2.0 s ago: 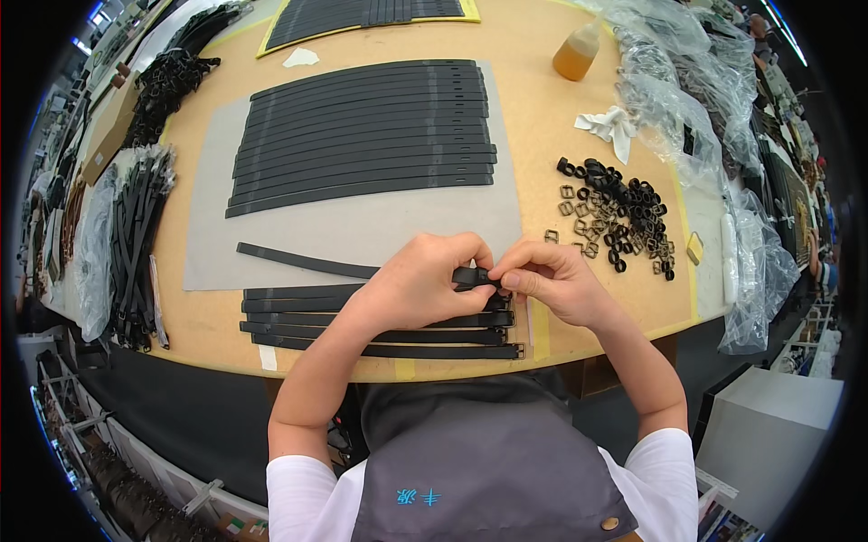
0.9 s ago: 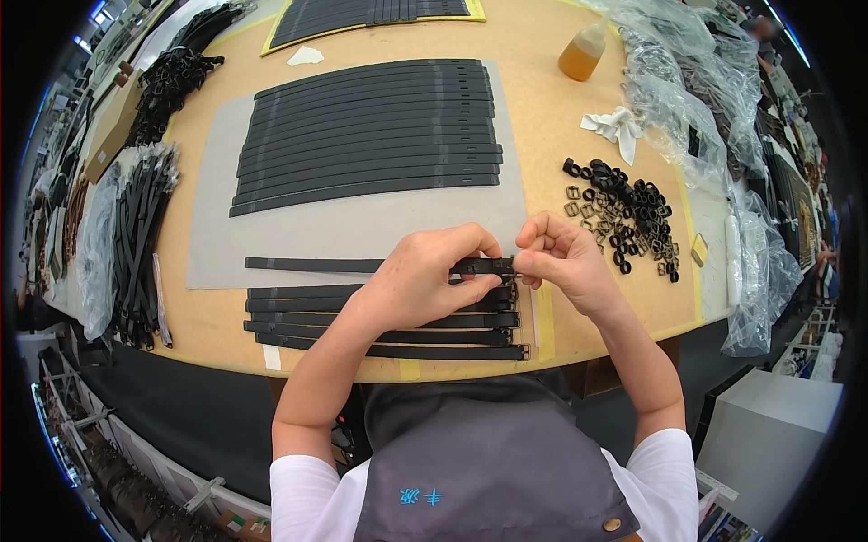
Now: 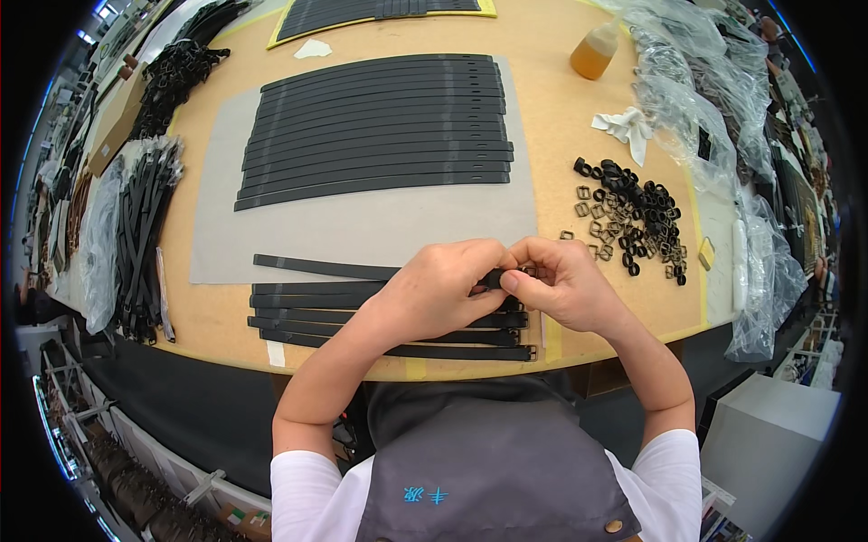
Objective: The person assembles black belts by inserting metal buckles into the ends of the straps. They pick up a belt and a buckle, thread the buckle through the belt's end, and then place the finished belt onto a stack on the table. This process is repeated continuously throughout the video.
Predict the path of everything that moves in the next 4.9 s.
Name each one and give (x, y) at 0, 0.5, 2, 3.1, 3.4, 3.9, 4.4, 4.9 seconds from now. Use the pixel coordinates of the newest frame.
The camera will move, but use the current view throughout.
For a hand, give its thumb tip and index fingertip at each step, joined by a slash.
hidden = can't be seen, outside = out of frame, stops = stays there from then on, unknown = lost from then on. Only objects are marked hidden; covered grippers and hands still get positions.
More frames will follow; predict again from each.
black belt strap: (391, 274) (393, 277) (394, 275) (389, 317) (394, 318) (380, 317) (380, 324) (378, 317)
black belt strap: (372, 186) (372, 186) (372, 186) (362, 187) (370, 202) (372, 203) (372, 203) (366, 200)
metal buckle: (527, 267) (539, 268) (544, 270) (520, 318) (519, 320) (514, 329) hidden hidden
left hand: (502, 292)/(503, 269) (488, 284)/(489, 261) (495, 286)/(498, 269) (377, 324)/(377, 312) (385, 328)/(383, 313) (461, 334)/(454, 326) (468, 345)/(465, 335) (465, 326)/(463, 323)
right hand: (502, 279)/(501, 274) (510, 272)/(511, 276) (505, 275)/(513, 282) (489, 188)/(497, 183) (499, 224)/(506, 215) (504, 344)/(514, 323) (489, 345)/(502, 336) (496, 215)/(509, 203)

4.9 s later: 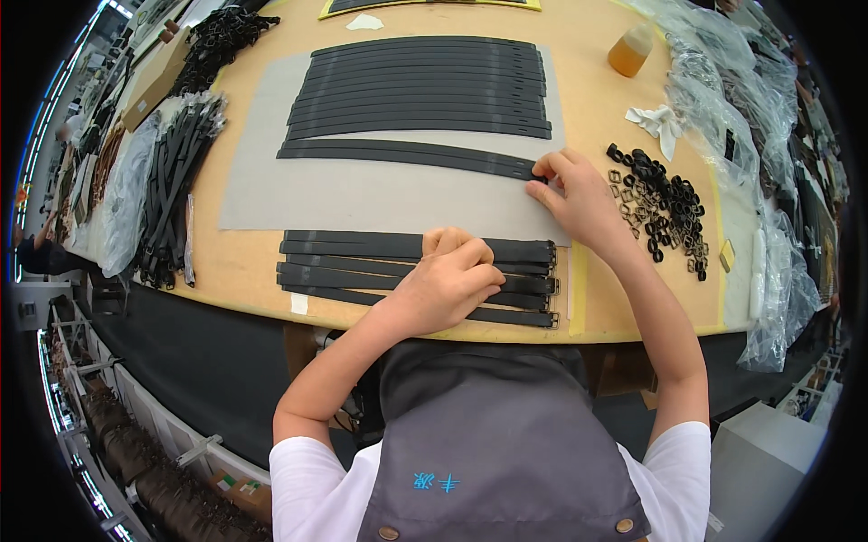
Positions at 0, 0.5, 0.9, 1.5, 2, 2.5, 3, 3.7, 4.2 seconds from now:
black belt strap: (410, 157) (416, 177) (408, 214) (437, 199) (427, 214) (439, 220) (431, 216) (426, 220) (413, 225)
metal buckle: hidden hidden hidden hidden hidden hidden (600, 192) (570, 236) (534, 244)
black keeper loop: hidden hidden (612, 149) (577, 194) (563, 211) (518, 216) (517, 219) (514, 223) (513, 239)
left hand: (494, 287)/(492, 283) (489, 208)/(497, 189) (488, 215)/(483, 204) (522, 205)/(524, 182) (519, 224)/(518, 204) (523, 232)/(524, 207) (520, 224)/(519, 201) (522, 237)/(521, 219) (521, 259)/(521, 234)
right hand: (532, 185)/(544, 176) (528, 212)/(544, 204) (608, 157)/(614, 149) (586, 196)/(573, 182) (571, 206)/(564, 194) (542, 215)/(543, 199) (606, 195)/(611, 195) (577, 229)/(578, 231) (541, 247)/(544, 242)

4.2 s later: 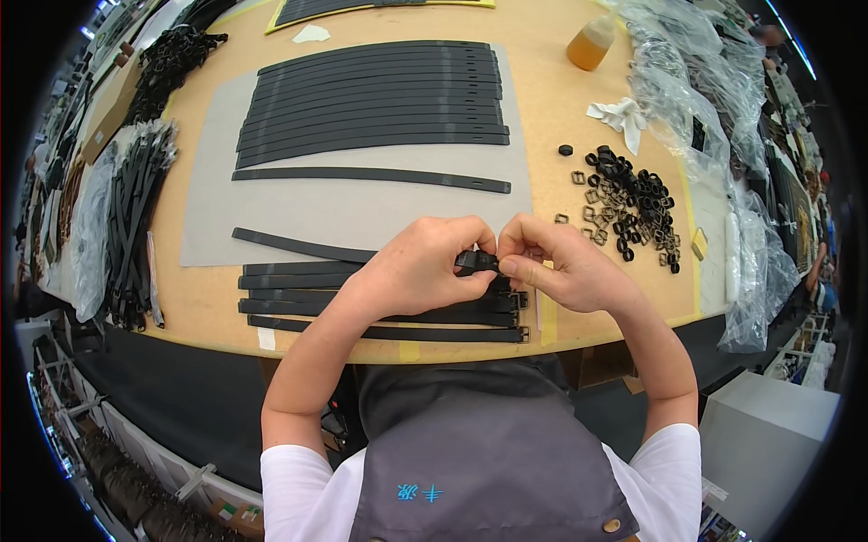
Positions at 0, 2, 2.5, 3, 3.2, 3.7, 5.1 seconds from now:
black belt strap: (370, 173) (370, 173) (370, 173) (370, 173) (370, 173) (370, 173) (369, 208)
metal buckle: (496, 263) hidden (529, 252) (529, 253) (532, 253) hidden hidden
left hand: (484, 278)/(482, 253) (480, 269)/(479, 246) (477, 267)/(476, 247) (479, 271)/(479, 249) (484, 271)/(485, 251) (480, 275)/(484, 259) (446, 230)/(463, 203)
right hand: (504, 266)/(507, 259) (497, 254)/(490, 258) (496, 256)/(492, 261) (497, 257)/(492, 263) (496, 255)/(495, 263) (490, 268)/(500, 276) (539, 162)/(543, 151)

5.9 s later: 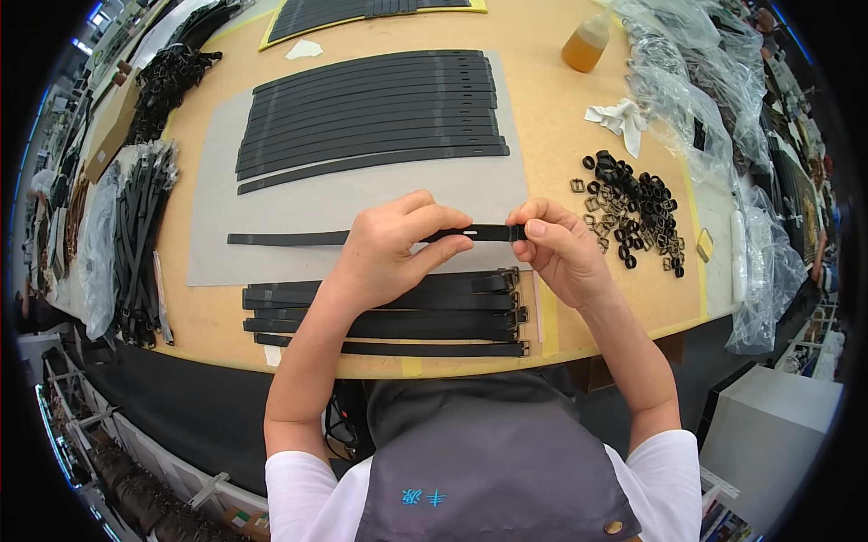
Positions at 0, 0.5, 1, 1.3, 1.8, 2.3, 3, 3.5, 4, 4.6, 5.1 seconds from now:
black belt strap: (373, 237) (374, 244) (382, 249) (375, 251) (367, 255) (362, 256) (355, 265) (355, 270) (355, 272) (372, 259) (359, 274)
metal buckle: (561, 230) (561, 230) (561, 230) (560, 234) (523, 250) (511, 252) (470, 259) (474, 259) (473, 271) (483, 246) (486, 265)
black keeper loop: (517, 232) (501, 226) (485, 234) (475, 239) (457, 247) (460, 251) (462, 259) (459, 262) (463, 255) (468, 247) (461, 257)
left hand: (464, 246)/(462, 222) (452, 243)/(447, 222) (471, 254)/(475, 217) (468, 254)/(469, 227) (466, 259)/(468, 240) (468, 264)/(470, 244) (473, 273)/(467, 249) (467, 277)/(463, 254) (468, 285)/(467, 264) (466, 267)/(460, 244) (467, 283)/(466, 262)
right hand: (533, 225)/(520, 218) (504, 226)/(500, 210) (585, 208)/(585, 204) (564, 241)/(570, 239) (535, 255)/(538, 253) (522, 256)/(521, 249) (489, 266)/(486, 250) (487, 270)/(487, 256) (477, 275)/(485, 254) (534, 216)/(508, 219) (481, 276)/(473, 249)

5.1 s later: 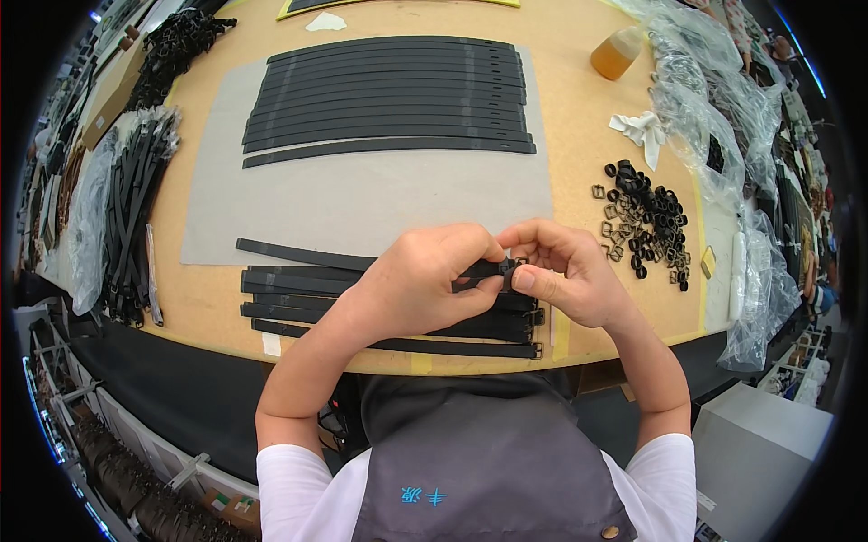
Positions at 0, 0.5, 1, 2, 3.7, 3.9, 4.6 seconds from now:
bundle of buckled black belts: (391, 310) (391, 310) (391, 310) (391, 310) (383, 327) (400, 358) (431, 394)
metal buckle: (517, 266) hidden hidden (542, 270) hidden hidden hidden
left hand: (492, 282)/(494, 261) (485, 281)/(488, 252) (478, 275)/(481, 255) (485, 283)/(490, 263) (403, 332)/(382, 285) (410, 387)/(381, 345) (426, 435)/(440, 414)
right hand: (508, 276)/(499, 246) (506, 265)/(503, 270) (504, 266)/(506, 270) (505, 270)/(510, 276) (403, 365)/(402, 284) (439, 367)/(402, 322) (451, 376)/(421, 365)

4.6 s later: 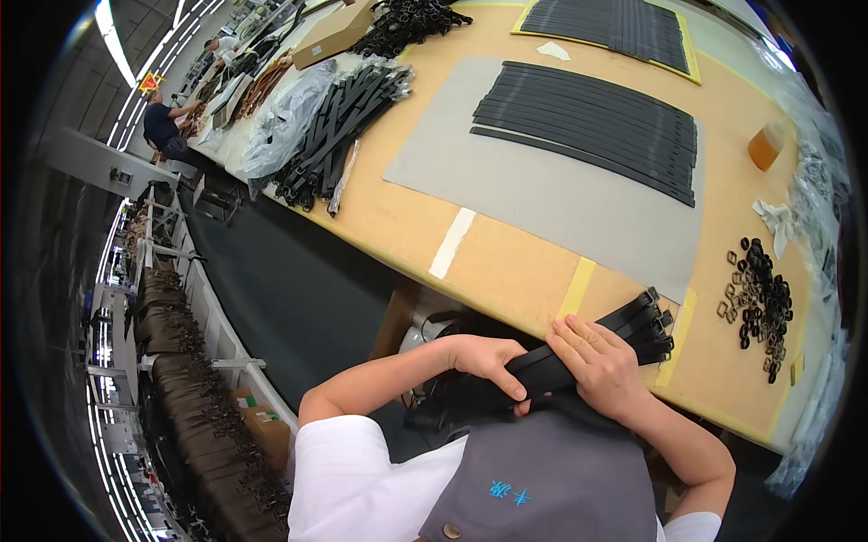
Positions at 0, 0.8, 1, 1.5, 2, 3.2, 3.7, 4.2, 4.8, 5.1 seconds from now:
black belt strap: (589, 159) (589, 159) (589, 159) (589, 159) (589, 159) (589, 159) (589, 159) (582, 199) (566, 269) (578, 275)
row of black straps: (597, 118) (597, 118) (597, 118) (597, 118) (597, 118) (597, 118) (599, 126) (593, 151) (587, 207) (598, 211)
bundle of buckled black belts: (549, 367) (376, 164) (362, 140) (381, 150) (383, 158) (383, 169) (387, 161) stops
left hand: (525, 401)/(542, 395) (388, 183)/(405, 169) (374, 162)/(388, 149) (379, 169)/(389, 168) (380, 172)/(389, 173) (377, 185)/(359, 171) (515, 174)/(504, 122) (551, 209)/(544, 151) (551, 263)/(555, 198) (577, 271)/(585, 232)
right hand: (574, 356)/(558, 333) (393, 121)/(371, 119) (382, 104)/(357, 99) (458, 215)/(463, 161) (472, 245)/(481, 185) (474, 239)/(482, 185) (561, 109)/(591, 83) (579, 139)/(614, 108) (584, 191)/(618, 158) (744, 227)/(745, 222)

